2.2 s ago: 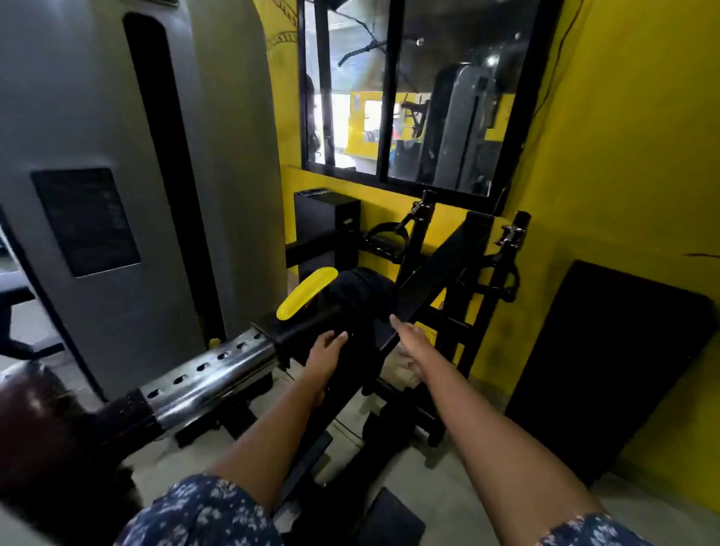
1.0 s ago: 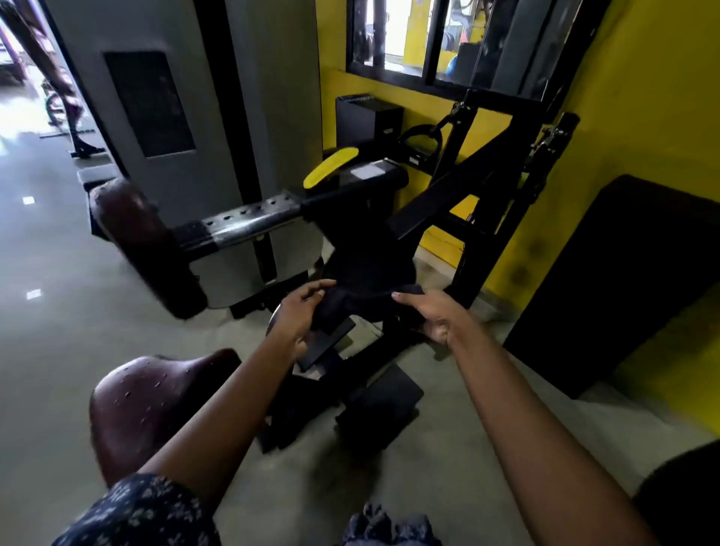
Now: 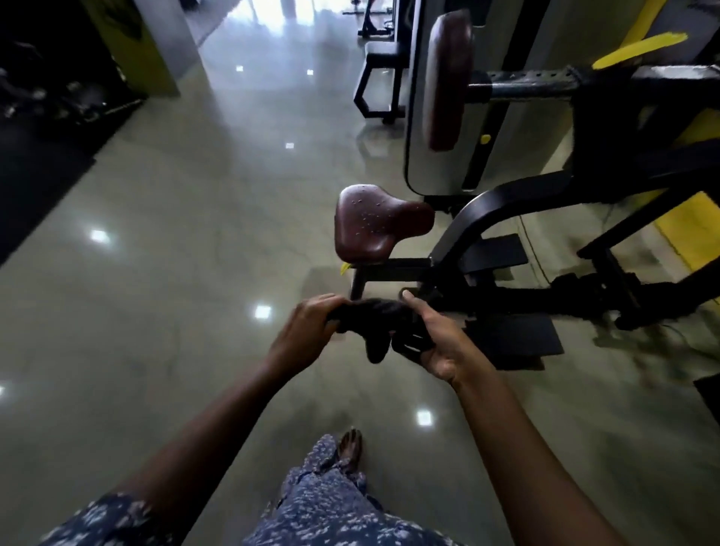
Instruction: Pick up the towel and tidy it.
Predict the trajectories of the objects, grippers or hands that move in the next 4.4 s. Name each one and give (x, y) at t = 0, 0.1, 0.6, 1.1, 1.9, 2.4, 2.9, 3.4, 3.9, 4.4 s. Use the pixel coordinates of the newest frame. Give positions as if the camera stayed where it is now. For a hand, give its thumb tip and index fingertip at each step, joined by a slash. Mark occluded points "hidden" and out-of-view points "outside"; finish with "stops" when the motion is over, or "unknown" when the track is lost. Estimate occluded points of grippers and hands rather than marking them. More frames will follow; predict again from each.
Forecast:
black towel: (377, 323) (351, 340) (169, 353) (112, 280) (125, 179) (152, 135) (159, 134) (193, 146) (250, 119) (299, 99)
left hand: (336, 320)/(351, 312) (312, 310)/(325, 303) (147, 307)/(159, 301) (55, 280)/(84, 253) (97, 184)/(111, 178) (132, 107)/(137, 106) (140, 113)/(153, 134) (184, 124)/(179, 132) (245, 105)/(255, 101) (302, 88)/(311, 91)
right hand: (401, 294)/(392, 310) (368, 300)/(368, 330) (221, 309)/(212, 314) (114, 238)/(115, 239) (116, 152)/(123, 162) (159, 117)/(168, 113) (163, 133)/(168, 138) (198, 125)/(208, 135) (263, 99)/(265, 96) (311, 71)/(316, 77)

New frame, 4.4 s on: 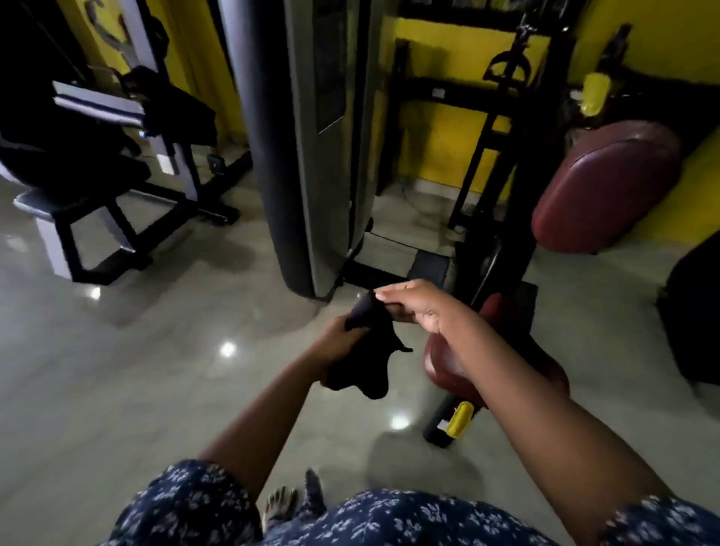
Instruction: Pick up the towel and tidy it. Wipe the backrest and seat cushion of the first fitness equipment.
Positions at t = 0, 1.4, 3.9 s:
black towel: (367, 349) (555, 279) (598, 247)
left hand: (366, 330)/(370, 321) (541, 194)/(532, 185) (604, 167)/(629, 143)
right hand: (376, 298)/(372, 298) (593, 278)/(606, 288) (640, 231)/(664, 241)

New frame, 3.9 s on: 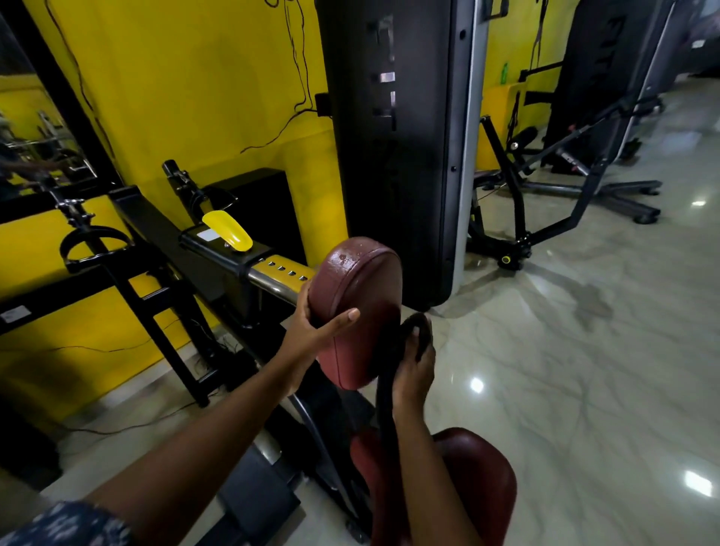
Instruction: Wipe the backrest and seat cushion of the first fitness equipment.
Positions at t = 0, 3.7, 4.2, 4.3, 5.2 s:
black towel: (403, 355) (318, 392) (340, 327) (343, 349) (352, 390)
left hand: (364, 316)/(328, 268) (270, 365)/(293, 351) (281, 288)/(294, 294) (285, 305)/(297, 313) (292, 345)/(300, 347)
right hand: (416, 318)/(423, 305) (313, 333)/(292, 320) (316, 248)/(327, 266) (314, 250)/(330, 268) (318, 252)/(319, 264)

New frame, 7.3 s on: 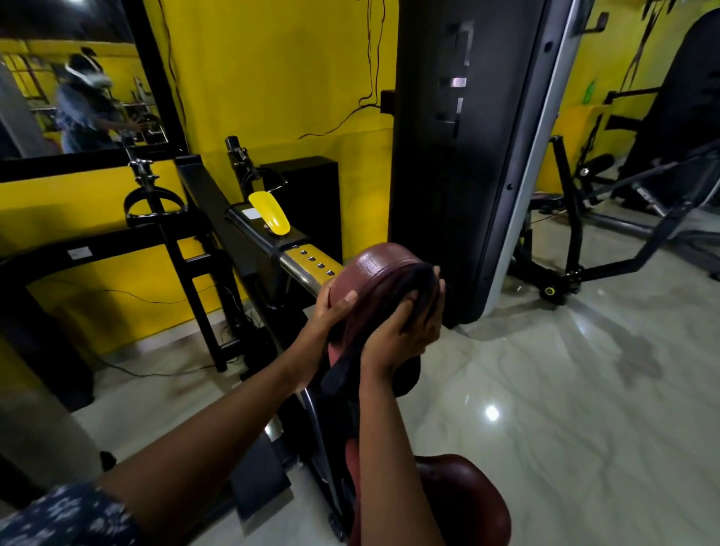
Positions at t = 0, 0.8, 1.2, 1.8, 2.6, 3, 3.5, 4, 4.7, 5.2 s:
black towel: (388, 315) (403, 287) (401, 369) (353, 432) (435, 533) outside (381, 486) (378, 476) (374, 448) (393, 451)
left hand: (367, 294)/(359, 273) (352, 293)/(356, 273) (378, 313)/(352, 277) (356, 358)/(335, 325) outside outside outside outside (376, 498)/(357, 509) (376, 499)/(356, 509)
right hand: (415, 298)/(434, 275) (371, 254)/(381, 235) (437, 301)/(431, 297) (380, 371)/(389, 379) (388, 524)/(381, 489) outside (345, 543)/(350, 518) (354, 517)/(356, 497) (344, 450)/(345, 432) (362, 431)/(367, 422)

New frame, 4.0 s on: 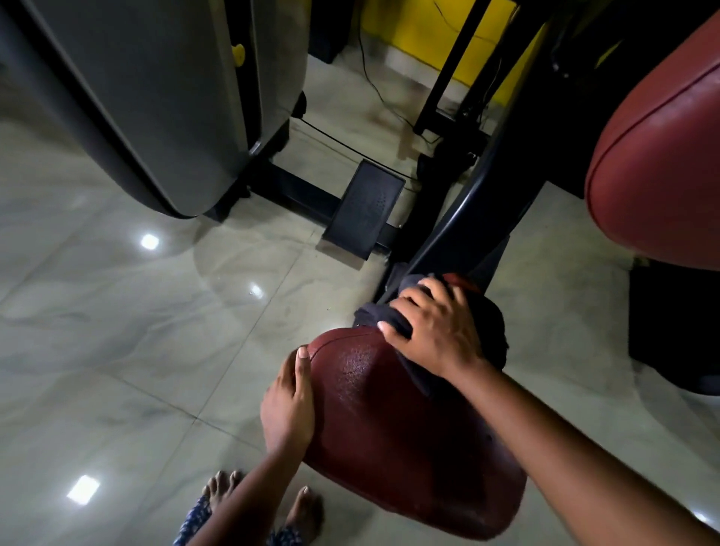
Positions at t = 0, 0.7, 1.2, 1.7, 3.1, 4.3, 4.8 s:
black towel: (439, 332) (463, 312) (474, 339) (506, 441) (407, 435) (503, 488) (384, 480)
left hand: (304, 350)/(305, 344) (416, 340)/(390, 323) (415, 340)/(390, 322) (415, 343)/(391, 319) (377, 352)/(371, 322) (405, 361)/(386, 320) (406, 356)/(384, 321)
right hand: (382, 322)/(401, 316) (442, 272)/(457, 267) (476, 285)/(485, 289) (501, 399)/(505, 400) (381, 397)/(423, 376) (532, 464)/(527, 471) (411, 462)/(437, 524)

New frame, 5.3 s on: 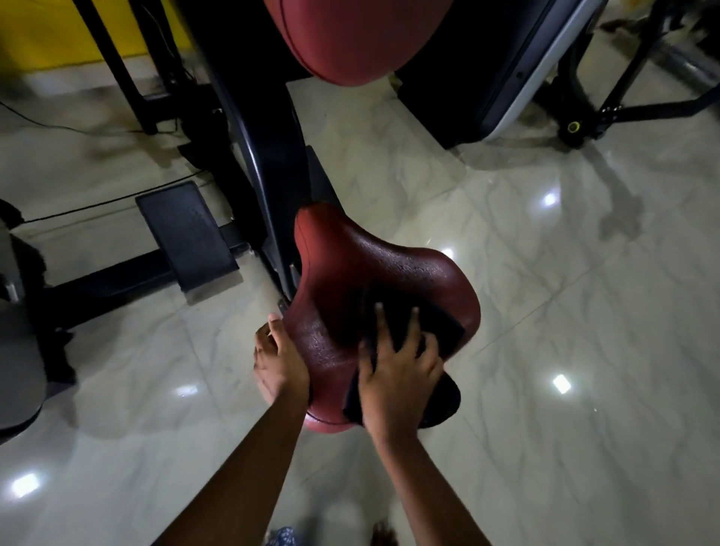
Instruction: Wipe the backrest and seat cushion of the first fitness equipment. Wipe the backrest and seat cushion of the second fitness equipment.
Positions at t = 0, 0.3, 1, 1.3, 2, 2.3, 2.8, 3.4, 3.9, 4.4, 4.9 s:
black towel: (405, 358) (365, 307) (430, 282) (395, 356) (517, 405) outside outside outside outside outside outside
left hand: (269, 318)/(274, 325) (261, 320)/(273, 330) (267, 317)/(275, 330) (274, 325)/(278, 327) (364, 306)/(364, 294) (652, 183)/(618, 185) outside outside outside outside outside
right hand: (354, 350)/(369, 313) (327, 316)/(318, 274) (401, 263)/(415, 247) (358, 360)/(372, 323) (522, 338)/(519, 298) outside outside outside outside outside outside

